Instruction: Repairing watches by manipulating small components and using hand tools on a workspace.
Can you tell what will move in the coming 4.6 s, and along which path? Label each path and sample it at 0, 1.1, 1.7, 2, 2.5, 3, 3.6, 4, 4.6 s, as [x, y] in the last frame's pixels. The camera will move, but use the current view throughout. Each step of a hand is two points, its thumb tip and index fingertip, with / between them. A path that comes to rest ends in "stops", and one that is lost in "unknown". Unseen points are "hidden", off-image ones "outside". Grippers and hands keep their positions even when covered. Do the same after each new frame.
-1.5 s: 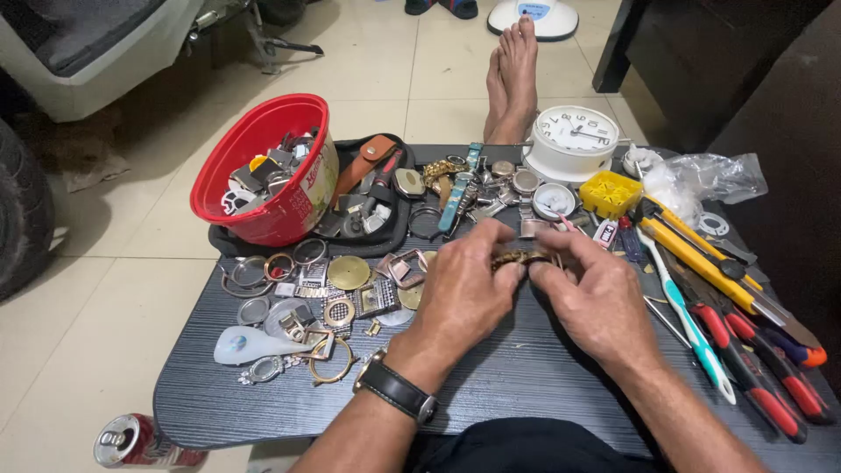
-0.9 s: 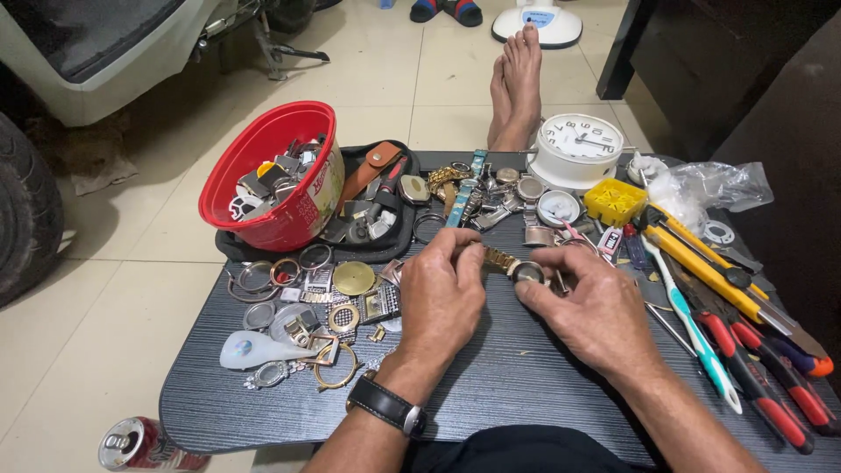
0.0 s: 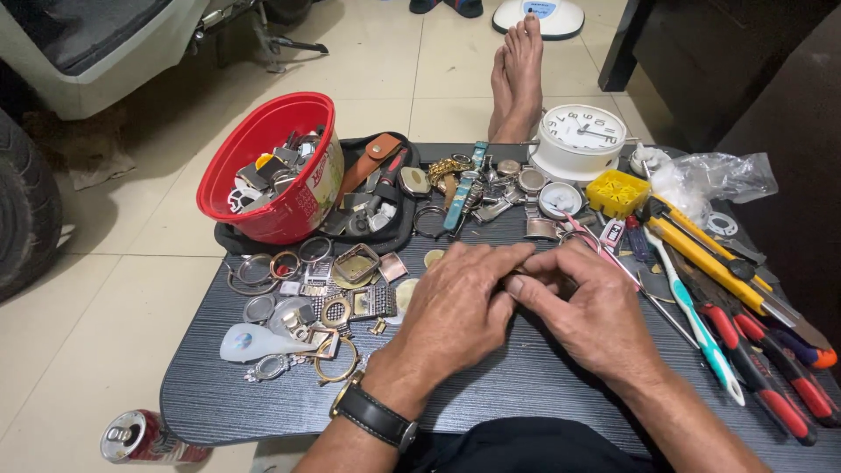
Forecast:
gold metal-band wristwatch: hidden [454, 262] [475, 280] [477, 281] [480, 285] hidden hidden hidden hidden
yellow slotted watch band holder: [615, 192] [615, 192] [615, 192] [615, 192] [615, 192] [625, 168] [544, 263] [550, 256] [517, 264]
small round white watch movement: hidden [562, 268] [492, 270] [459, 271] [405, 272] stops
left hand: [506, 297]/[532, 252] [475, 253]/[468, 257] [499, 276]/[493, 280] [503, 276]/[494, 281] [505, 278]/[497, 284] [560, 275]/[538, 252] [444, 265]/[437, 265] [437, 261]/[422, 264] [419, 246]/[419, 248]
right hand: [511, 289]/[521, 275] [560, 281]/[586, 254] [572, 282]/[568, 274] [612, 246]/[607, 229] [621, 215]/[634, 206] [610, 195]/[665, 146] [570, 243]/[554, 272] [588, 240]/[573, 259] [516, 264]/[541, 257]

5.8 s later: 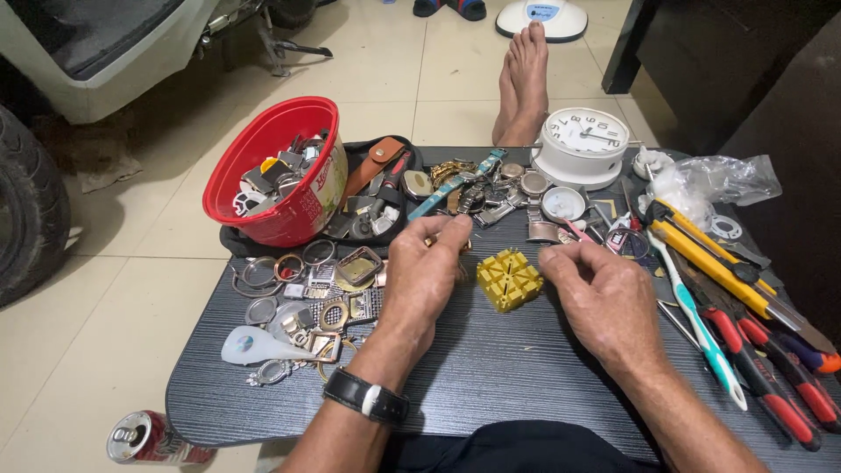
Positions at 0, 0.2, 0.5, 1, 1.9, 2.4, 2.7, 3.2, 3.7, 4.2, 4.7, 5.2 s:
gold metal-band wristwatch: [444, 244] [450, 243] [472, 234] [505, 245] [486, 263] [495, 256] stops
left hand: [468, 225]/[459, 228] [472, 213]/[478, 238] [495, 231]/[485, 209] [515, 255]/[510, 231] [503, 266]/[491, 267] [484, 264]/[491, 253] [482, 260]/[489, 252] [504, 291]/[491, 256] [500, 284]/[493, 260] [484, 275]/[490, 254] [477, 268]/[486, 255] [475, 271]/[483, 261]
right hand: [550, 264]/[546, 262] [569, 266]/[555, 247] [556, 263]/[551, 249] [558, 259]/[557, 250] [531, 273]/[541, 277] [534, 272]/[538, 268] [538, 264]/[537, 264] [539, 271]/[532, 272] [545, 264]/[544, 266] [538, 253]/[534, 254] [538, 259]/[536, 260] [532, 264]/[532, 266]

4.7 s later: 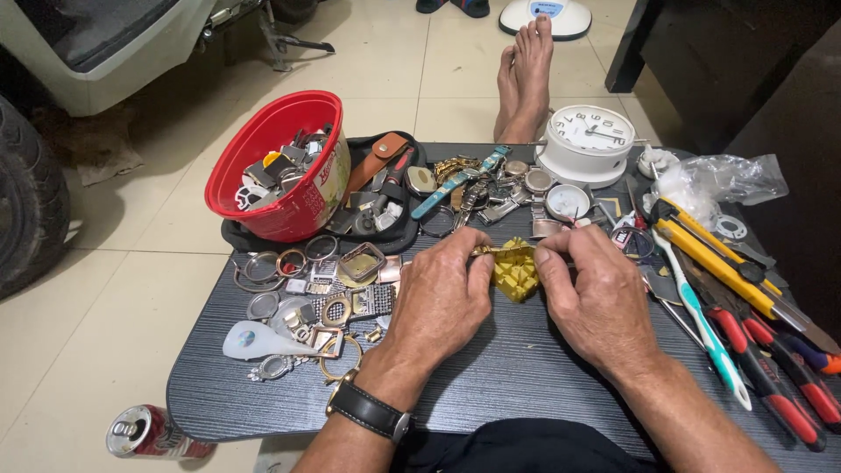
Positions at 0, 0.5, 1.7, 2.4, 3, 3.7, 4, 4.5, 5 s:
gold metal-band wristwatch: [499, 250] [497, 255] [498, 262] [506, 259] hidden hidden hidden [514, 280] [514, 280]
yellow slotted watch band holder: [515, 268] [514, 268] [512, 272] [523, 267] [534, 266] [543, 288] [528, 291] stops
left hand: [481, 261]/[491, 249] [480, 264]/[487, 255] [475, 273]/[479, 268] [481, 272]/[490, 248] [512, 247]/[516, 230] [532, 263]/[533, 257] [522, 252]/[522, 251] [474, 238]/[464, 249] [486, 234]/[472, 243]
right hand: [543, 254]/[541, 255] [537, 259]/[536, 261] [529, 266]/[533, 270] [572, 257]/[555, 237] [566, 263]/[572, 252] [571, 260]/[569, 241] [586, 254]/[581, 241] [594, 267]/[596, 259] [588, 270]/[592, 237]

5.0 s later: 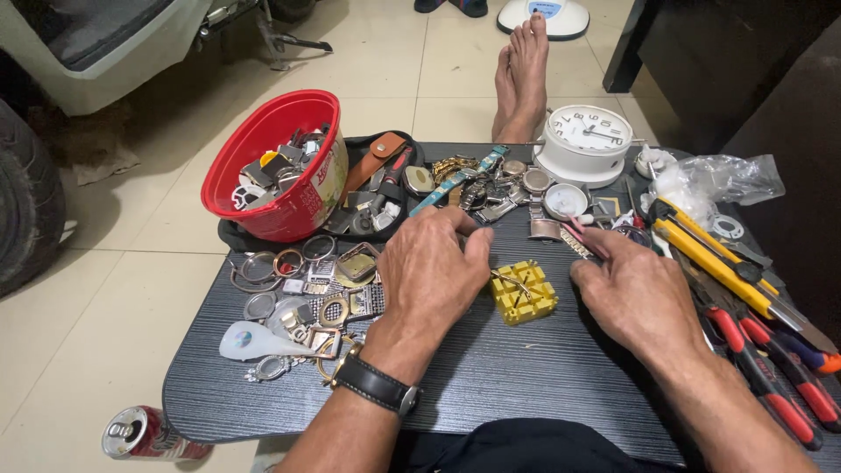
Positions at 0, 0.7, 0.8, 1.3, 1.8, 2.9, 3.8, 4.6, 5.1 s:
gold metal-band wristwatch: [509, 280] [509, 280] [509, 280] [509, 280] [509, 280] [509, 280] [509, 280] [509, 280] [484, 276]
small watchmaker's hammer: hidden hidden hidden hidden hidden hidden [630, 287] [572, 272] [551, 255]
thin metal pin punch: hidden hidden hidden hidden hidden hidden [491, 209] [458, 223] [435, 238]
pink tweezers: [581, 230] [577, 237] [575, 235] [587, 248] [603, 263] [589, 256] stops
left hand: [484, 235]/[470, 244] [502, 231]/[489, 236] [509, 227]/[497, 231] [545, 230]/[566, 231] [560, 252]/[573, 252] [520, 204]/[520, 202] [491, 218]/[480, 215] [457, 236]/[451, 229] [433, 241]/[439, 223]
right hand: [586, 271]/[589, 238] [582, 254]/[583, 254] [582, 254]/[581, 259] [592, 237]/[609, 232] [622, 249]/[617, 260] [624, 261]/[621, 267] [618, 247]/[630, 265] [543, 293]/[547, 297] [538, 282]/[534, 275]

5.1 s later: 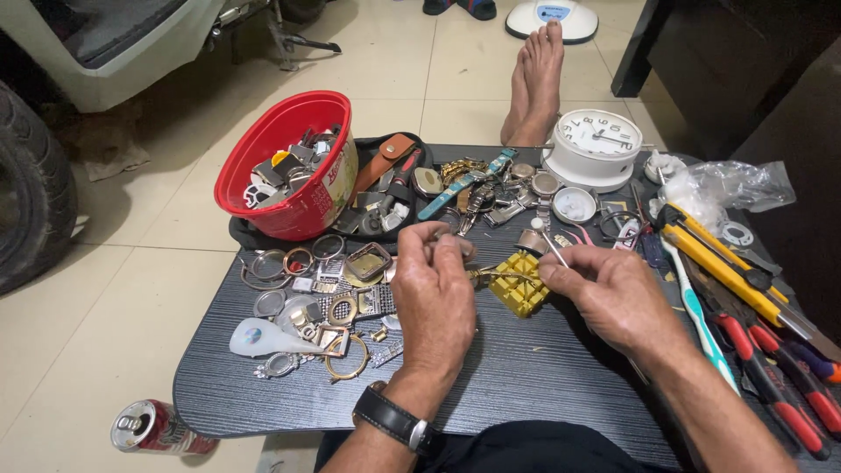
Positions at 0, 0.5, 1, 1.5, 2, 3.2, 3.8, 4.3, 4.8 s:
gold metal-band wristwatch: [497, 275] [501, 269] [511, 272] [503, 271] [495, 273] [504, 274] [479, 271] [499, 275] [504, 273]
thin metal pin punch: [444, 238] [466, 272] [481, 274] [469, 228] [465, 229] [471, 247] [472, 259] [467, 246] [469, 243]
left hand: [442, 241]/[448, 223] [466, 288]/[477, 248] [478, 285]/[495, 251] [466, 259]/[483, 222] [468, 249]/[469, 225] [484, 259]/[477, 235] [493, 267]/[487, 242] [479, 261]/[472, 221] [481, 253]/[473, 235]
right hand: [546, 282]/[541, 275] [548, 272]/[543, 266] [543, 269]/[535, 270] [520, 272]/[535, 268] [500, 270]/[535, 265] [516, 276]/[528, 261] [507, 273]/[529, 262] [504, 277]/[532, 266] [513, 276]/[533, 259]

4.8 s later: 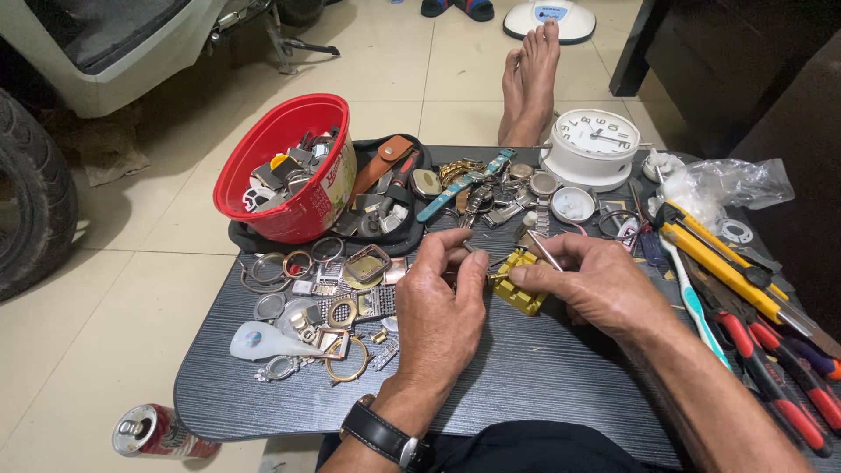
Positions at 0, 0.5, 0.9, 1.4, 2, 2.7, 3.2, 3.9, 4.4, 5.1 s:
gold metal-band wristwatch: [497, 276] [498, 275] [505, 281] [522, 279] [524, 283] [519, 283] [511, 281] stops
small watchmaker's hammer: [547, 252] [546, 251] [546, 257] [559, 237] [558, 250] [571, 259] stops
thin metal pin punch: [467, 246] [470, 247] [483, 253] [502, 250] [511, 259] [503, 252] [479, 252] stops
left hand: [478, 256]/[470, 237] [485, 255]/[478, 238] [492, 266]/[494, 244] [504, 268]/[503, 261] [511, 276]/[515, 265] [498, 270]/[503, 262] [486, 265]/[492, 262] [489, 266]/[499, 264] stops
right hand: [511, 278]/[531, 260] [511, 278]/[532, 260] [518, 284]/[525, 267] [565, 254]/[553, 250] [565, 271]/[559, 262] [548, 280]/[560, 277] [539, 280]/[557, 276] stops

